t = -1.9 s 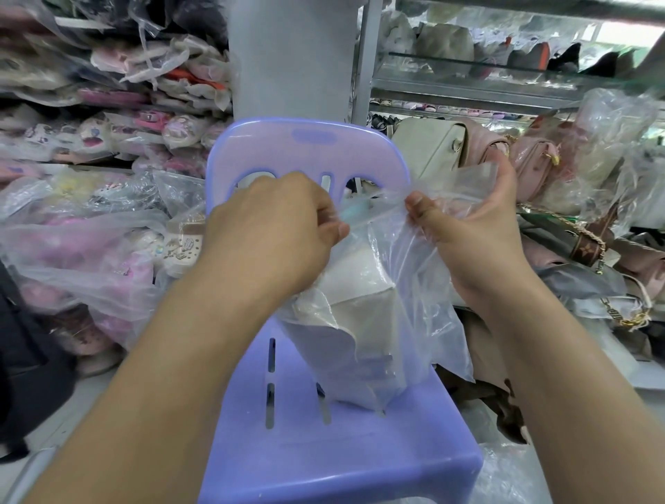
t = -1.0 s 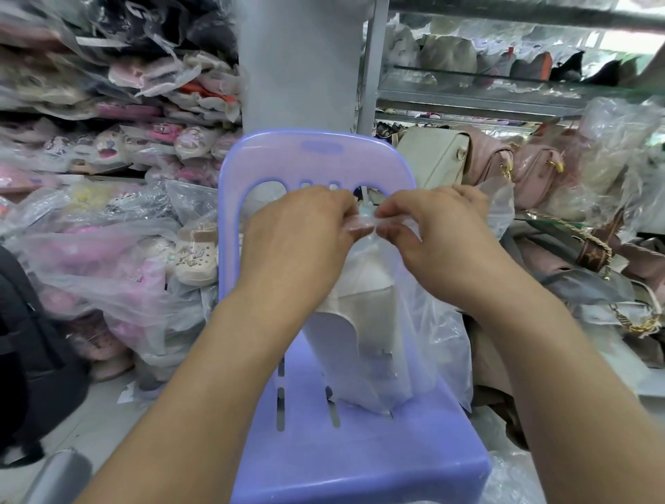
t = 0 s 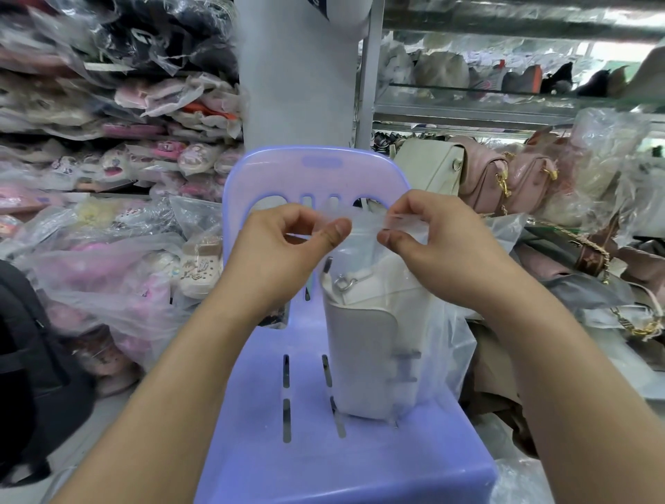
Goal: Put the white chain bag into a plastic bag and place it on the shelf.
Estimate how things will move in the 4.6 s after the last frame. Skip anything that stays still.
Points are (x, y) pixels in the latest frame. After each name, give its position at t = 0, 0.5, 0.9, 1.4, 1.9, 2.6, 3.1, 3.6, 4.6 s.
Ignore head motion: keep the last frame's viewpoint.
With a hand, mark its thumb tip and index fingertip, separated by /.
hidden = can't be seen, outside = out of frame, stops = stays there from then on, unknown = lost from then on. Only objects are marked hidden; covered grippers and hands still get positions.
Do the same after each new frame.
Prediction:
white handbag: (376, 338) (375, 343) (379, 346) (379, 349) (378, 350) (373, 349) (370, 351) (369, 349) (367, 346)
clear plastic bag: (400, 312) (398, 317) (400, 321) (399, 322) (398, 326) (391, 324) (390, 325) (387, 321) (388, 319)
left hand: (348, 219)/(334, 232) (334, 235)/(341, 241) (343, 226)/(347, 233) (349, 235)/(353, 237) (356, 230)/(354, 234) (355, 241)/(361, 246) (357, 228)/(361, 243) (363, 243)/(357, 231) (370, 247)/(356, 245)
right hand: (377, 230)/(387, 230) (374, 239)/(377, 237) (369, 226)/(375, 236) (366, 235)/(368, 241) (365, 232)/(367, 241) (368, 240)/(369, 238) (367, 248)/(374, 245) (381, 253)/(383, 225) (406, 239)/(407, 248)

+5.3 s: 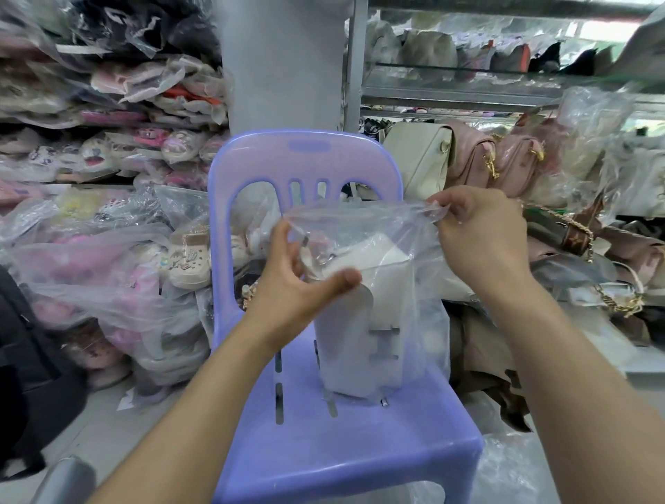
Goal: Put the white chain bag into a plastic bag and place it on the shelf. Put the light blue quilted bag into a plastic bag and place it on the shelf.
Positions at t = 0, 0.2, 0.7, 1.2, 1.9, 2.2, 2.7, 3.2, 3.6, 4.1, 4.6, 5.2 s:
white handbag: (362, 320) (367, 313) (388, 308) (442, 277) outside outside outside outside (662, 19) outside hidden hidden
clear plastic bag: (382, 291) (385, 290) (410, 288) (459, 281) outside outside outside outside outside outside hidden hidden
left hand: (368, 272)/(316, 213) (369, 363)/(337, 290) (365, 338)/(354, 306) (391, 303)/(395, 260) (604, 34)/(560, 21) outside outside/(654, 7) outside/(641, 49) (640, 61)/(624, 63) outside (337, 204)/(339, 198) outside
right hand: (441, 212)/(427, 200) (451, 214)/(435, 207) (485, 229)/(465, 213) (468, 311)/(471, 284) outside outside outside outside outside (664, 53)/(664, 80) (347, 200)/(348, 184) outside

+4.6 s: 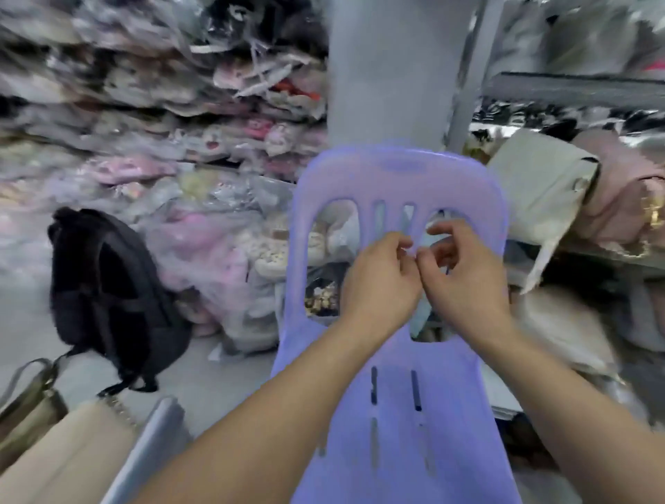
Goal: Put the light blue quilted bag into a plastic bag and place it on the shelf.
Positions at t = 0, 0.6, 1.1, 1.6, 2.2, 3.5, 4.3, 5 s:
light blue quilted handbag: hidden outside outside outside outside (356, 373) stops
left hand: (409, 256)/(414, 245) (102, 466)/(86, 449) outside outside outside (332, 337)/(287, 309) outside outside
right hand: (421, 253)/(426, 234) (100, 446)/(97, 431) outside outside outside (395, 368)/(389, 338) (554, 415)/(551, 408) outside

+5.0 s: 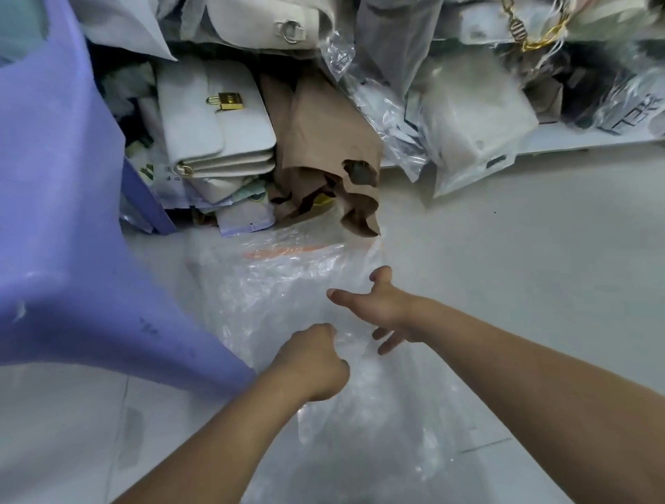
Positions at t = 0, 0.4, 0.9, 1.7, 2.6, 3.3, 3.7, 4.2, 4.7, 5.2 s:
clear plastic bag: (343, 343) (355, 342) (278, 188) hidden hidden hidden hidden hidden hidden hidden
left hand: (337, 362)/(336, 337) (374, 289)/(377, 309) (227, 126)/(195, 51) unknown
right hand: (327, 289)/(367, 273) (367, 282)/(362, 271) (288, 122)/(282, 108) unknown

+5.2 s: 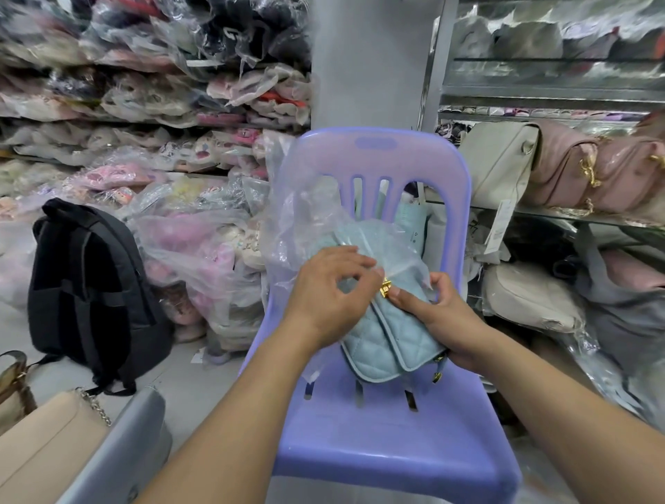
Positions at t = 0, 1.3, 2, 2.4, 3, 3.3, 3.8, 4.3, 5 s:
light blue quilted handbag: (382, 307) (393, 296) (357, 308) (351, 302) (349, 294) (357, 275) (377, 295) (381, 294) (371, 284)
clear plastic bag: (332, 234) (378, 255) (352, 276) (350, 286) (349, 306) (360, 285) (373, 273) (382, 270) (367, 266)
left hand: (376, 268)/(375, 284) (397, 325)/(351, 271) (314, 280)/(298, 270) (345, 355)/(330, 328) (346, 239)/(330, 268) (326, 246)/(306, 243) (314, 224)/(331, 232) (300, 200)/(303, 204) (288, 185)/(298, 185)
right hand: (389, 295)/(410, 282) (425, 332)/(432, 346) (401, 334)/(403, 337) (413, 320)/(398, 299) (381, 265)/(375, 283) (412, 245)/(405, 268) (450, 234)/(444, 224) (505, 206)/(511, 201) (435, 190)/(438, 181)

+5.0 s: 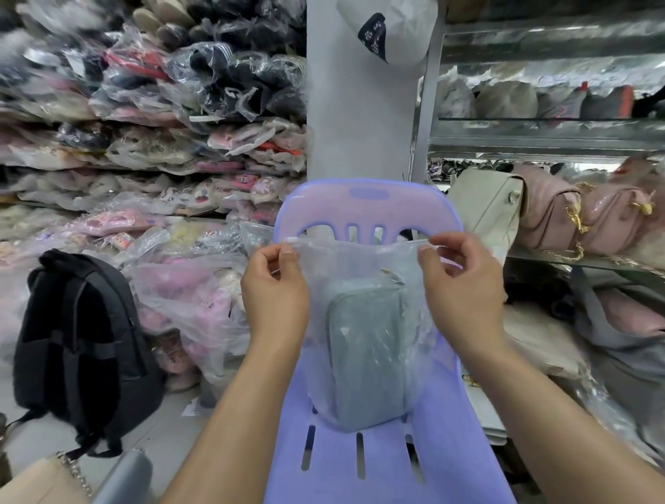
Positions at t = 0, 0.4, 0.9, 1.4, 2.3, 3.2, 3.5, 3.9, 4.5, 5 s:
light blue quilted handbag: (368, 351) (364, 364) (361, 363) (369, 362) (373, 353) (375, 378) (390, 385) (399, 314) (448, 252) (593, 161)
clear plastic bag: (364, 324) (365, 337) (361, 336) (358, 326) (370, 324) (383, 361) (401, 369) (402, 323) (458, 272) (608, 171)
left hand: (283, 245)/(294, 246) (292, 240)/(299, 243) (288, 241)/(298, 245) (263, 239)/(271, 241) (253, 245)/(263, 249) (368, 283)/(388, 319) (345, 300)/(367, 308) (353, 306)/(314, 335) (389, 239)/(347, 247) (488, 160)/(467, 161)
right hand: (427, 247)/(430, 238) (309, 238)/(300, 229) (300, 232)/(300, 242) (330, 233)/(318, 240) (481, 241)/(473, 240) (395, 261)/(386, 307) (416, 327)/(428, 332) (442, 294)/(442, 296) (499, 290)/(496, 263) (659, 194)/outside

